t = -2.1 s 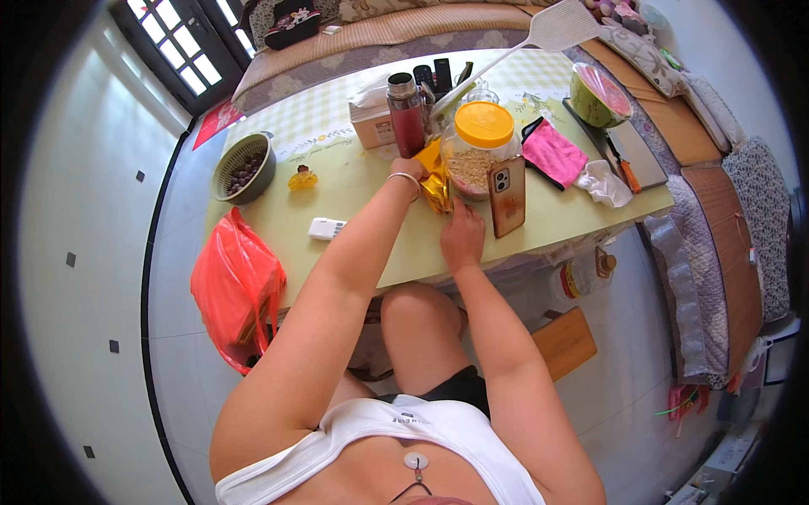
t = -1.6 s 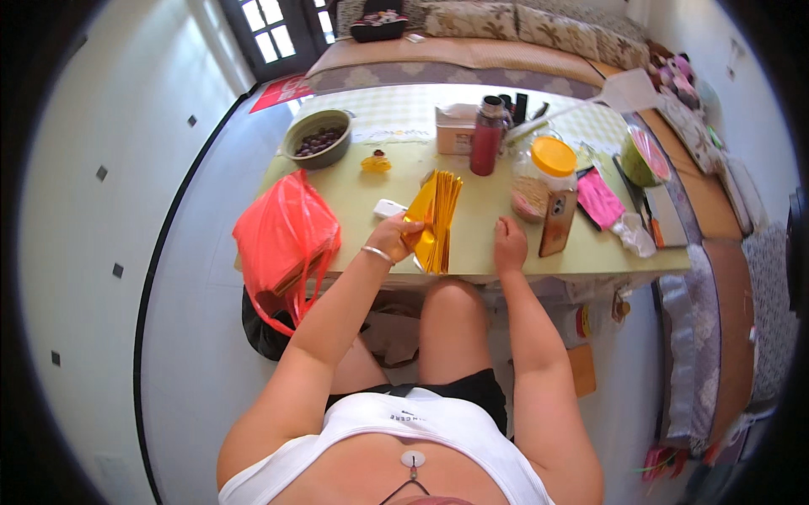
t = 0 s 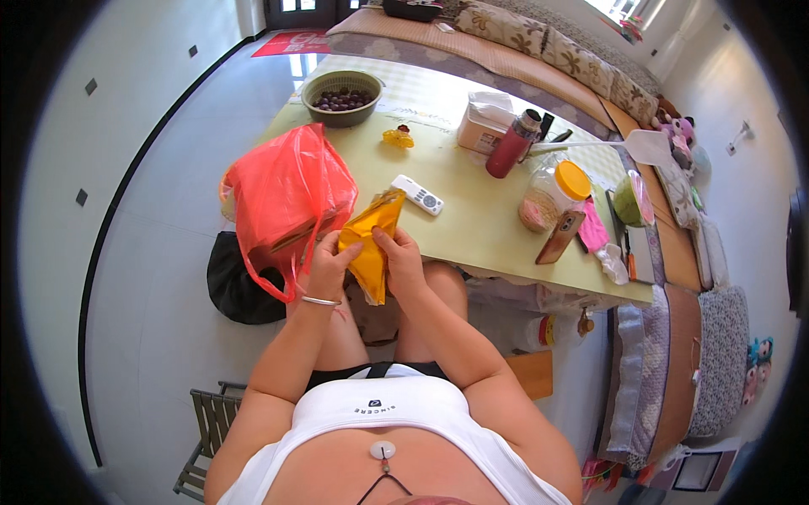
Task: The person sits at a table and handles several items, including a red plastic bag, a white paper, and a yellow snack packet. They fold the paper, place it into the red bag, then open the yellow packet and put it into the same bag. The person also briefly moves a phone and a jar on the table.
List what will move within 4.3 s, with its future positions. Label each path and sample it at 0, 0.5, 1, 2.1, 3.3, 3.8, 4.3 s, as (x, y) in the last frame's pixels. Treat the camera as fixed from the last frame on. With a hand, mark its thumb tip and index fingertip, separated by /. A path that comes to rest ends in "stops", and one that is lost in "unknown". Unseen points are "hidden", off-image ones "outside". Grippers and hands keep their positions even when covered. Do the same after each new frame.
folded gold foil papers: (372, 242) (343, 238) (337, 247) (328, 241) (337, 277) (331, 294) (335, 295)
yellow hair claw clip with dark flower: (398, 138) (398, 138) (399, 138) (338, 224) (343, 248) (336, 246) (336, 250)
left hand: (358, 241)/(360, 232) (332, 244)/(331, 233) (326, 255)/(325, 245) (317, 259)/(311, 254) (322, 276)/(311, 257) (324, 282)/(316, 262) (319, 285)/(319, 274)
right hand: (378, 229)/(372, 224) (414, 157)/(419, 151) (403, 132)/(411, 127) (358, 233)/(337, 211) (347, 264)/(322, 226) (351, 266)/(343, 246) (357, 271)/(343, 252)

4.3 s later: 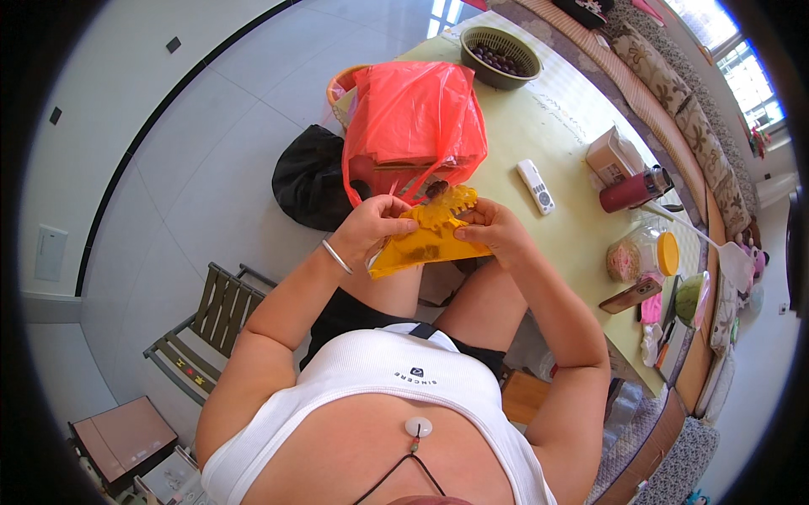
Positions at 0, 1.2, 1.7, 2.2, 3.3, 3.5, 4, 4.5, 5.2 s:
folded gold foil papers: (423, 244) (432, 249) (440, 253) (441, 248) (434, 241) (435, 242) (435, 256) (451, 200) (497, 215)
yellow hair claw clip with dark flower: (447, 201) (465, 225) (448, 220) (450, 219) (448, 229) (449, 227) (452, 234) (426, 167) (474, 192)
left hand: (413, 226)/(415, 215) (404, 240)/(405, 231) (410, 241)/(412, 231) (415, 241)/(416, 229) (413, 236)/(413, 226) (410, 236)/(411, 225) (409, 243)/(415, 212) (413, 198)/(408, 176) (415, 217)/(405, 186)
right hand: (458, 232)/(451, 206) (466, 239)/(459, 214) (465, 227)/(458, 210) (467, 230)/(460, 208) (466, 246)/(460, 214) (468, 246)/(463, 211) (467, 246)/(461, 208) (463, 220)/(450, 203) (505, 218)/(499, 200)

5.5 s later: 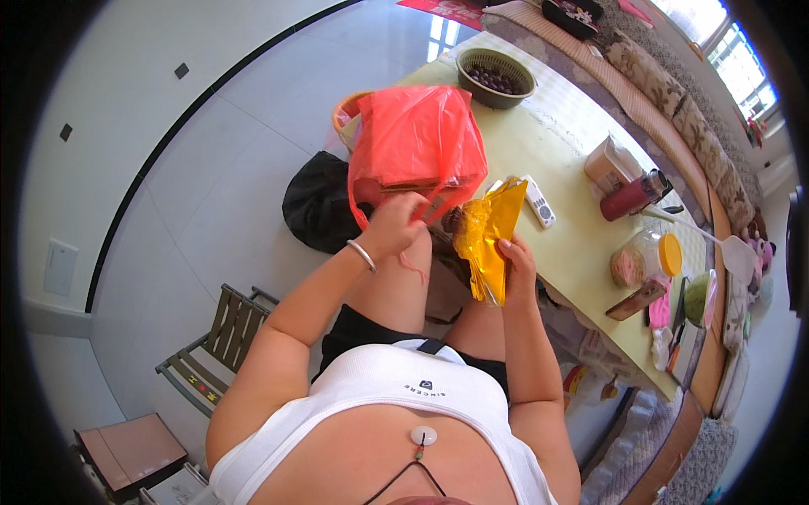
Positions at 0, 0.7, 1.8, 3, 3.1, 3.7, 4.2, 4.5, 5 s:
folded gold foil papers: (492, 237) (456, 238) (402, 190) (412, 160) (413, 157) (428, 127) (425, 135) hidden hidden
yellow hair claw clip with dark flower: (461, 227) (421, 239) (372, 193) (387, 148) (393, 143) hidden hidden hidden hidden
red plastic bag: (417, 145) (420, 146) (416, 135) (414, 122) (415, 122) (419, 121) (423, 140) stops
left hand: (425, 229)/(429, 208) (355, 203)/(355, 168) (341, 146)/(381, 111) (352, 146)/(384, 100) (352, 147)/(384, 100) (379, 202)/(393, 169) (400, 252)/(400, 245) (417, 232)/(421, 220) (436, 216)/(444, 203)
right hand: (505, 242)/(490, 223) (469, 236)/(449, 225) (407, 179)/(394, 183) (428, 150)/(412, 152) (428, 148)/(413, 148) (428, 136)/(432, 131) (442, 201)/(456, 182) (432, 237)/(432, 225) (432, 229)/(430, 221)

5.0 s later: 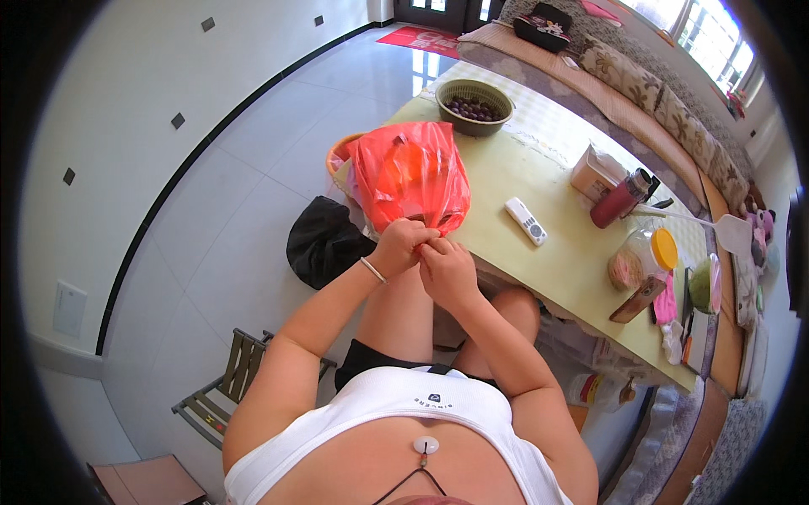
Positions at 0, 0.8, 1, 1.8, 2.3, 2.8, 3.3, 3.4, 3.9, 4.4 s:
left hand: (430, 247)/(436, 234) (419, 229)/(421, 224) (420, 222)/(421, 216) (423, 221)/(419, 223) (425, 215)/(417, 211) (424, 214)/(411, 211) (420, 208)/(416, 205) (417, 207)/(416, 204) (414, 214)/(410, 210) (421, 215)/(422, 207)
right hand: (427, 259)/(424, 252) (432, 217)/(425, 202) (424, 218)/(414, 202) (445, 203)/(445, 199) (438, 208)/(433, 201) (425, 198)/(426, 203) (429, 197)/(431, 194) (428, 198)/(429, 195) (428, 213)/(428, 209) (422, 202)/(414, 200)

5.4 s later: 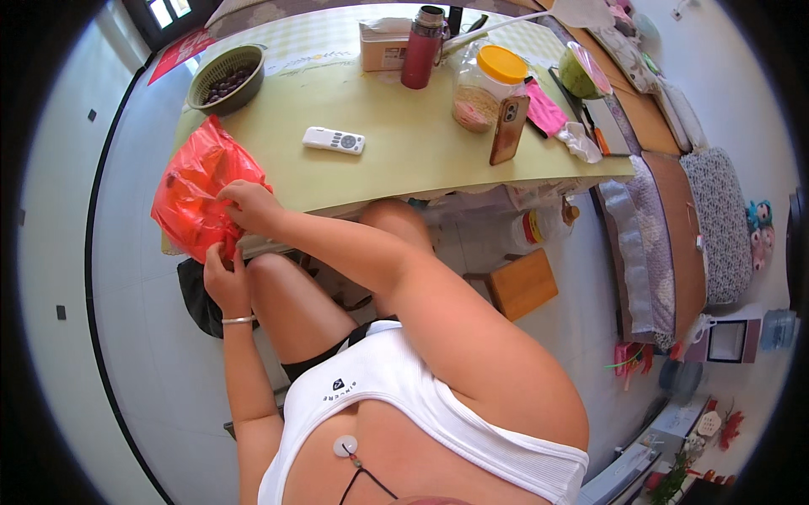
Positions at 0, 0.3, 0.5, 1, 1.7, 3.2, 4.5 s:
phone in orange-brown case: (508, 130) (508, 130) (508, 130) (508, 130) (508, 130) (390, 125) (395, 133)
clear jar with yellow lid: (487, 88) (487, 88) (487, 88) (487, 88) (487, 88) (487, 88) (542, 153)
left hand: (235, 248)/(222, 243) (235, 278)/(222, 271) (237, 284)/(230, 278) (236, 285)/(235, 281) stops
right hand: (227, 208)/(223, 205) (339, 209)/(334, 205) (448, 198)/(444, 194) (466, 255)/(466, 246) (439, 230)/(445, 231) (389, 148)/(408, 137) (549, 151)/(568, 107)

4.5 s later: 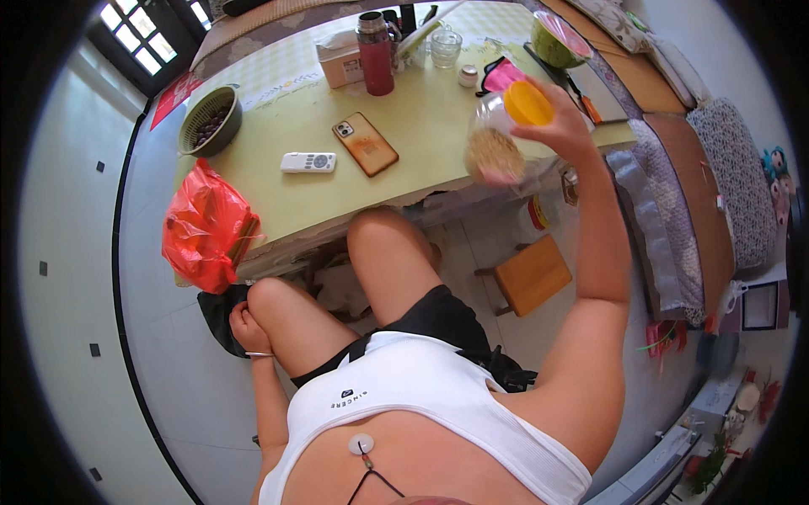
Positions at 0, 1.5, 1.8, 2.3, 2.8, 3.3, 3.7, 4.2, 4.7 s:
left hand: (244, 310)/(247, 305) (242, 307)/(245, 302) (240, 323)/(242, 316) (240, 322)/(241, 316) (237, 339)/(238, 332) (317, 355)/(312, 353) (352, 354)/(352, 355) (330, 338)/(327, 340) (241, 317)/(247, 318)
right hand: (514, 131)/(529, 78) (488, 203)/(500, 188) (458, 228)/(461, 217) (462, 227)/(467, 217) (450, 195)/(450, 204) (416, 213)/(418, 187) (418, 209)/(424, 182) (416, 215)/(425, 192) (417, 224)/(417, 196)

